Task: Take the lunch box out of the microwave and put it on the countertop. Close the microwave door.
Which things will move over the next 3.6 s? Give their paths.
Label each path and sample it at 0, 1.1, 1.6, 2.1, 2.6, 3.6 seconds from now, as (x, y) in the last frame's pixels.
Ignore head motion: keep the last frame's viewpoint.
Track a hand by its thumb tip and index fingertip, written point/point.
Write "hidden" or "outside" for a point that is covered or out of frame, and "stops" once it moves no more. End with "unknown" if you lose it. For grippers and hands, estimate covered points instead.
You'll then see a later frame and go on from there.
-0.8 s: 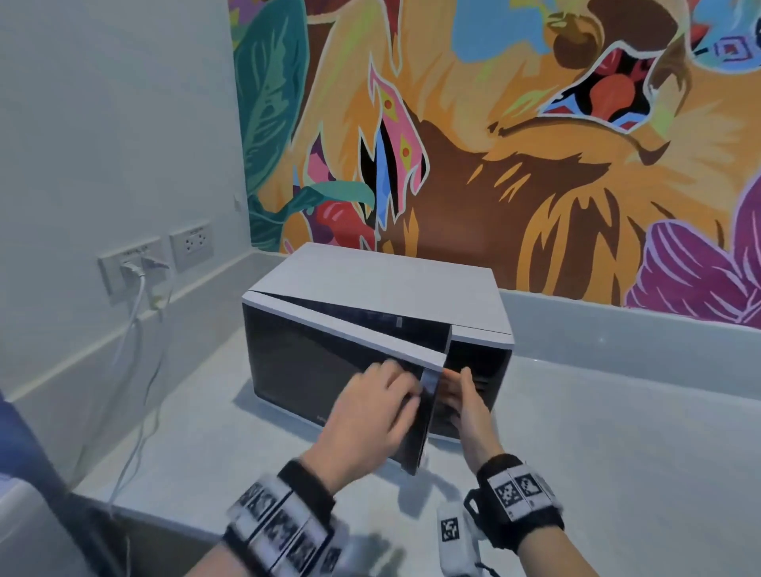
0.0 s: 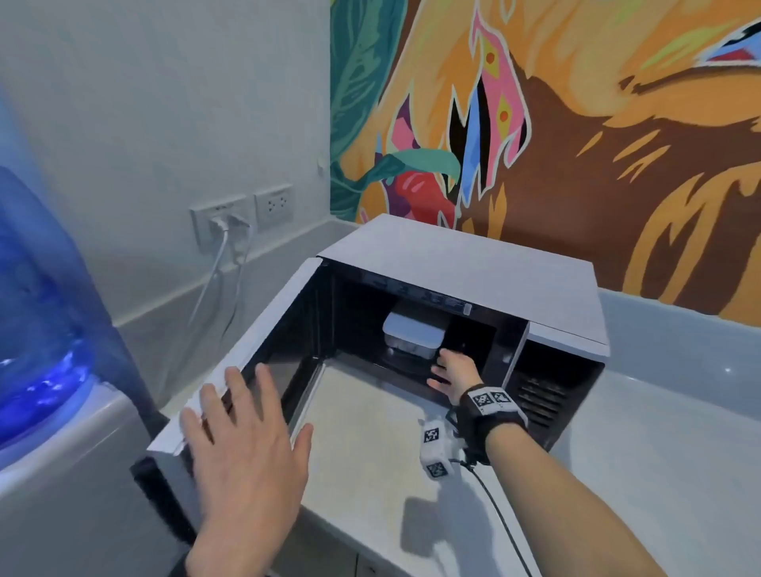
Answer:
black microwave door with white trim: (256, 375) (261, 357) stops
lunch box with white lid: (415, 330) (422, 345) (416, 352) (414, 352) (442, 449) outside
right hand: (438, 352)/(436, 352) (437, 365)/(439, 366) (439, 372)/(451, 369) (441, 365)/(437, 371) (498, 462)/(486, 450) outside

